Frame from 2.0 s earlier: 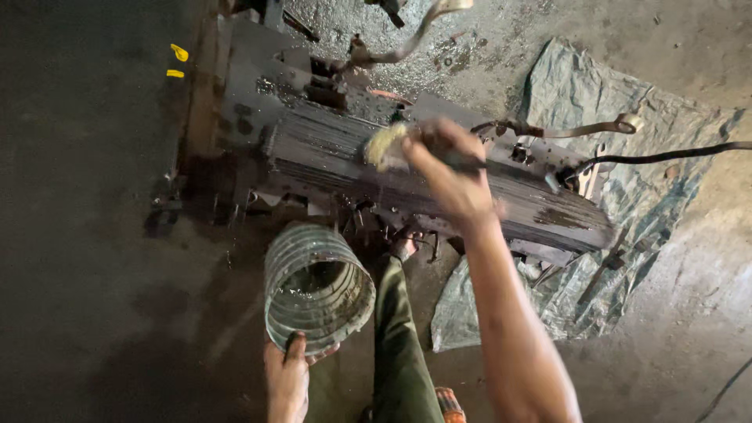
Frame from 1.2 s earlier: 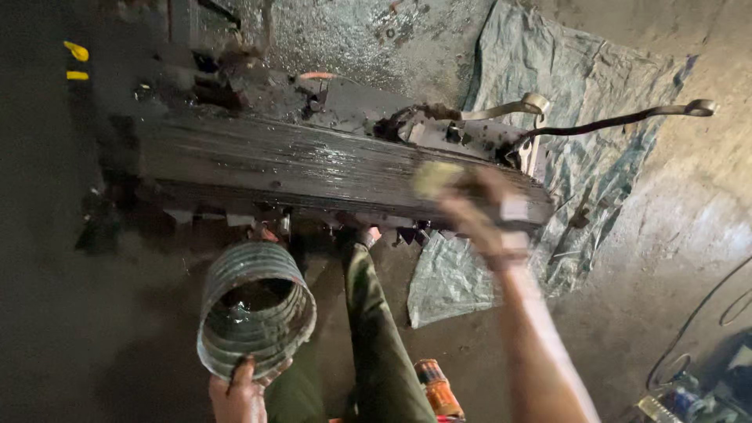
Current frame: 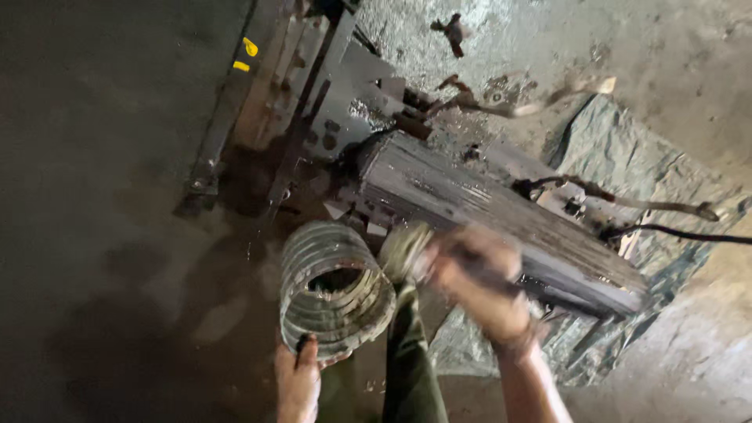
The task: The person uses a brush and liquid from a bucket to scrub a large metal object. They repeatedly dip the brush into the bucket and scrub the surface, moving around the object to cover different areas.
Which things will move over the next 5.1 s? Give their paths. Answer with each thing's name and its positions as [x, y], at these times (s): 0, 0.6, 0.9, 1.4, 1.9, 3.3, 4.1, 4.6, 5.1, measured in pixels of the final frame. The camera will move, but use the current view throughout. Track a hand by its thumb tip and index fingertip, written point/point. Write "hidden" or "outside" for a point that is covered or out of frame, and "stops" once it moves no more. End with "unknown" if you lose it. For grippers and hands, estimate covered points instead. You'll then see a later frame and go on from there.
ribbed translucent plastic bucket: [334, 291] [315, 299] [316, 298] [306, 315] [351, 326] [335, 316] [339, 296] [334, 304] [347, 298]
black-handled brush with pale bristles: [458, 263] [501, 154] [481, 140] [494, 175] [614, 243] [478, 192] [385, 53] [432, 174] [410, 262]
left hand: [312, 342]/[303, 320] [296, 343]/[278, 319] [299, 349]/[290, 329] [289, 344]/[278, 324] [342, 354]/[331, 342] [329, 360]/[328, 351] [334, 350]/[327, 346] [332, 361]/[313, 339] [336, 360]/[306, 329]
right hand: [427, 254]/[425, 246] [478, 147]/[466, 149] [474, 141]/[474, 150] [479, 167]/[493, 169] [606, 233]/[611, 232] [465, 180]/[473, 175] [348, 67]/[365, 63] [401, 172]/[426, 164] [352, 327]/[338, 290]

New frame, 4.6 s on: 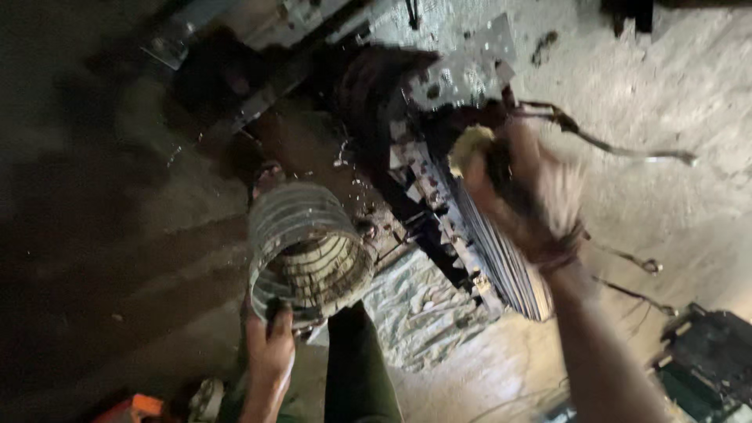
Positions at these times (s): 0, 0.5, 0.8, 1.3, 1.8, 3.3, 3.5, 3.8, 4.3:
ribbed translucent plastic bucket: [305, 253] [333, 251] [311, 241] [287, 263] [260, 248] [270, 274] [262, 271] [248, 261] [226, 258]
black-handled brush with pale bristles: [503, 174] [449, 239] [419, 276] [484, 259] [497, 302] [458, 310] [436, 289] [432, 265] [416, 259]
left hand: [289, 308]/[269, 281] [305, 308]/[281, 268] [290, 287]/[281, 269] [257, 309]/[249, 288] [224, 297]/[217, 266] [240, 315]/[239, 280] [232, 312]/[231, 280] [213, 303]/[208, 278] [192, 299]/[186, 271]
right hand: [477, 160]/[497, 163] [316, 281]/[321, 240] [387, 253]/[412, 239] [490, 232]/[488, 229] [503, 264]/[504, 269] [463, 287]/[463, 287] [450, 273]/[452, 275] [434, 241]/[437, 243] [400, 217]/[412, 222]

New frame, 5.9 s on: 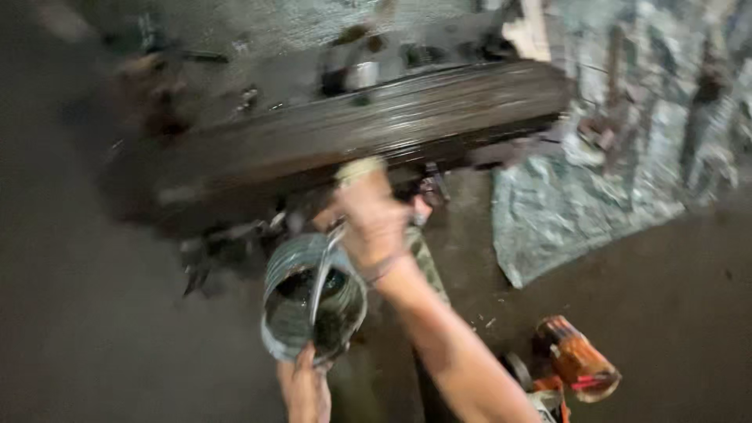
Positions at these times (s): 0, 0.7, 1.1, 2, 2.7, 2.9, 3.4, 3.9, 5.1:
ribbed translucent plastic bucket: [313, 300] [328, 295] [337, 305] [382, 301] [385, 290] [379, 280] [367, 278] [361, 291] [323, 305]
black-handled brush with pale bristles: [341, 223] [542, 216] [539, 160] [553, 55] [464, 126] [418, 307] [429, 198] [631, 33] [589, 50]
left hand: [309, 352]/[299, 336] [323, 337]/[310, 314] [341, 334]/[326, 310] [383, 332]/[364, 311] [386, 339]/[366, 319] [378, 332]/[357, 314] [356, 333]/[336, 315] [345, 326]/[325, 313] [348, 346]/[331, 345]
right hand: [359, 199]/[361, 191] [512, 198]/[516, 191] [525, 160]/[529, 141] [534, 69]/[526, 55] [436, 119]/[445, 107] [393, 297]/[387, 274] [380, 194]/[382, 180] [592, 48]/[594, 57] [573, 36]/[574, 37]

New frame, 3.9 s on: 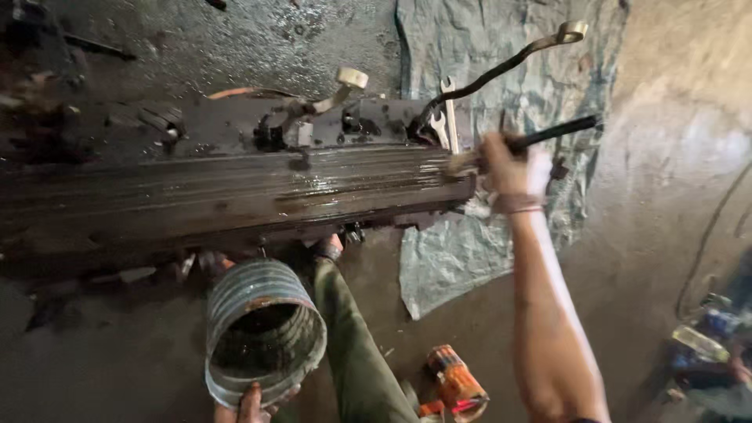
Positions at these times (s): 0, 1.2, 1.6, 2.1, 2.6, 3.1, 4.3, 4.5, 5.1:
ribbed translucent plastic bucket: [264, 333] [220, 353] [187, 364] [196, 361] [178, 368] [190, 364] [211, 331] [197, 335] [202, 341]
black-handled brush with pale bristles: [515, 145] [486, 147] [456, 133] [463, 135] [462, 126] [476, 136] [210, 357] [260, 299] [372, 131]
left hand: [242, 373]/[220, 358] [244, 399]/[225, 400] [230, 402]/[210, 401] [224, 408]/[196, 409] [226, 402]/[186, 414] [192, 406]/[157, 399] [210, 399]/[184, 381] [193, 395]/[171, 370] [196, 398]/[181, 372]
right hand: [489, 148]/[489, 154] [476, 134]/[477, 133] [456, 136]/[458, 140] [430, 132]/[435, 136] [424, 94]/[430, 113] [424, 123]/[432, 134] [204, 356]/[201, 328] [212, 291]/[219, 283] [387, 138]/[397, 137]

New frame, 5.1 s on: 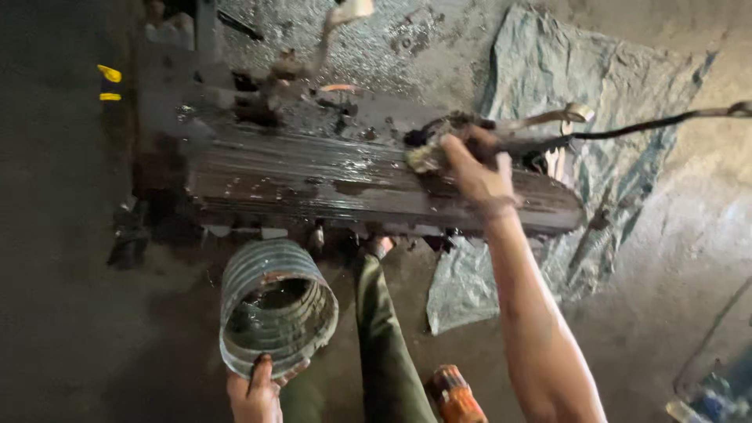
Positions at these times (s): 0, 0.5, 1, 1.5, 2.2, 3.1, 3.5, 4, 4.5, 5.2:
ribbed translucent plastic bucket: [276, 310] [273, 311] [270, 308] [257, 310] [256, 306] [266, 292] [250, 300] [259, 302] [257, 306] [258, 311]
black-handled brush with pale bristles: [476, 149] [446, 132] [454, 120] [368, 130] [430, 161] [306, 307] [389, 163] [371, 138] [431, 154] [364, 101]
left hand: [266, 363]/[252, 335] [267, 363]/[256, 336] [262, 362]/[246, 348] [251, 364]/[246, 344] [252, 362]/[242, 342] [263, 351]/[255, 337] [243, 360]/[217, 334] [249, 359]/[223, 339] [246, 359]/[225, 334] [250, 366]/[227, 346]
right hand: [493, 158]/[496, 160] [433, 128]/[434, 128] [398, 105]/[402, 112] [334, 111]/[335, 112] [362, 152]/[372, 138] [268, 294]/[269, 279] [348, 152]/[357, 147] [365, 129]/[380, 118] [396, 136]/[398, 130] [333, 94]/[347, 101]

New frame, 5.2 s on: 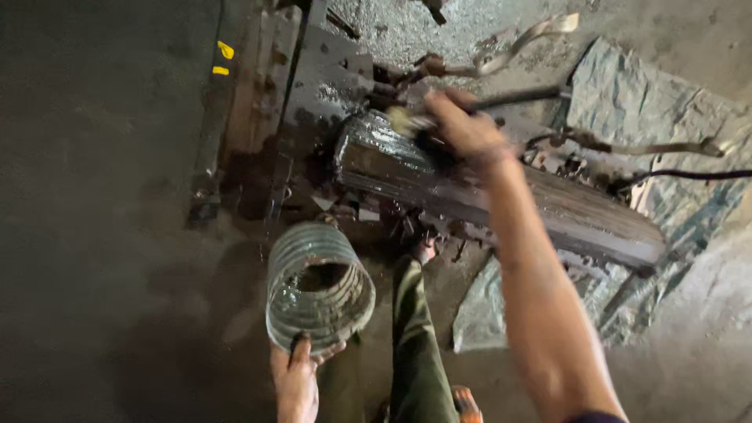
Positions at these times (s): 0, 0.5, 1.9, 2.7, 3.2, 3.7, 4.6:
ribbed translucent plastic bucket: [318, 288] [338, 297] [382, 307] [355, 308] [322, 320] [316, 301] [318, 280]
black-handled brush with pale bristles: [464, 109] [501, 110] [629, 207] [594, 297] [357, 234] [527, 251] [383, 239]
left hand: [306, 337]/[287, 315] [330, 345]/[321, 325] [373, 349]/[361, 320] [345, 349]/[334, 325] [320, 358]/[306, 340] [312, 348]/[306, 326] [307, 331]/[295, 310]
right hand: [439, 98]/[444, 107] [453, 91]/[448, 101] [624, 201]/[631, 193] [595, 267]/[611, 274] [411, 203]/[417, 207] [535, 226]/[548, 222] [380, 225]/[398, 225]

